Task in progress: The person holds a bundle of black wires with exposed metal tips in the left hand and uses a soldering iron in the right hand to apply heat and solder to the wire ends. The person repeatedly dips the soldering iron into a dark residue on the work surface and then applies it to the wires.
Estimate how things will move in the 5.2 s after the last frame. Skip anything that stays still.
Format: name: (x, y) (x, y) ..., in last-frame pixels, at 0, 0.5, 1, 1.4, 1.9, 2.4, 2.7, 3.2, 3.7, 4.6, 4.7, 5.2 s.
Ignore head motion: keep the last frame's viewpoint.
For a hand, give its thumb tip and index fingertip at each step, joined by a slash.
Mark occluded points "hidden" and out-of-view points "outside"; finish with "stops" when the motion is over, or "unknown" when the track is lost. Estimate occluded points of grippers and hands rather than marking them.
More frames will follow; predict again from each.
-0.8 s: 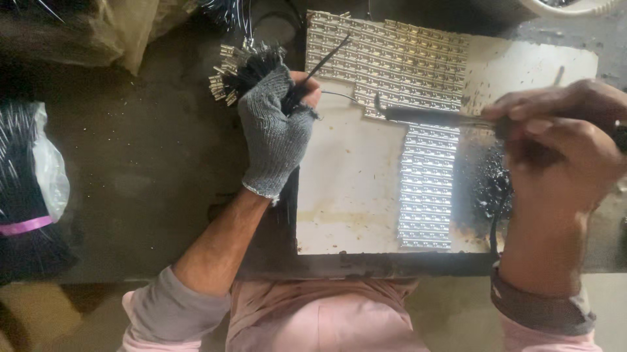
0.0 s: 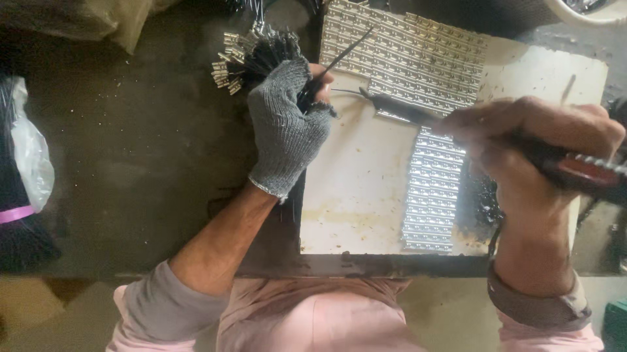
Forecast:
soldering iron: (480, 135) outside (593, 292) (590, 284) (604, 271) (602, 270) (595, 270) (513, 141) (489, 105) (593, 277) (590, 278) (582, 241)
bundle of black wires with metal tips: (272, 66) (277, 66) (267, 77) (264, 77) (264, 74) (261, 74) (261, 73) (273, 68) (270, 69) (215, 97) (215, 91) (272, 85)
left hand: (325, 84)/(328, 77) (326, 85)/(325, 76) (305, 91)/(314, 94) (310, 85)/(310, 87) (305, 87)/(311, 89) (300, 96)/(308, 93) (304, 89)/(311, 92) (325, 92)/(322, 86) (326, 95)/(325, 86) (244, 74)/(253, 64) (232, 62)/(243, 52) (315, 107)/(315, 104)
right hand: (496, 125)/(477, 124) outside/(619, 189) outside/(613, 304) (623, 300)/(605, 288) outside/(621, 280) outside/(625, 283) outside/(621, 292) (549, 142)/(539, 157) (529, 87)/(511, 110) outside/(610, 305) outside/(609, 290) (610, 251)/(591, 245)

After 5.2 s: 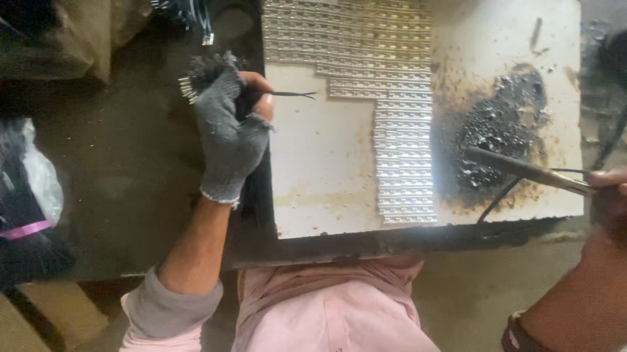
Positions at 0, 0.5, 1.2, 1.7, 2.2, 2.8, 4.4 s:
soldering iron: (593, 191) (457, 66) (445, 44) (419, 60) (583, 70) (589, 221) (453, 81)
bundle of black wires with metal tips: (220, 83) (222, 58) (228, 56) (235, 60) (229, 57) (162, 131) (235, 105)
left hand: (266, 97)/(267, 94) (275, 64)/(278, 60) (283, 49)/(286, 44) (280, 62)/(290, 50) (279, 56)/(284, 45) (177, 111)/(185, 112) (294, 90)/(290, 91)
right hand: (626, 196)/(604, 193) (488, 43)/(490, 69) (484, 24)/(477, 46) (431, 51)/(428, 60) outside/(603, 104) outside/(614, 233) (490, 67)/(478, 79)

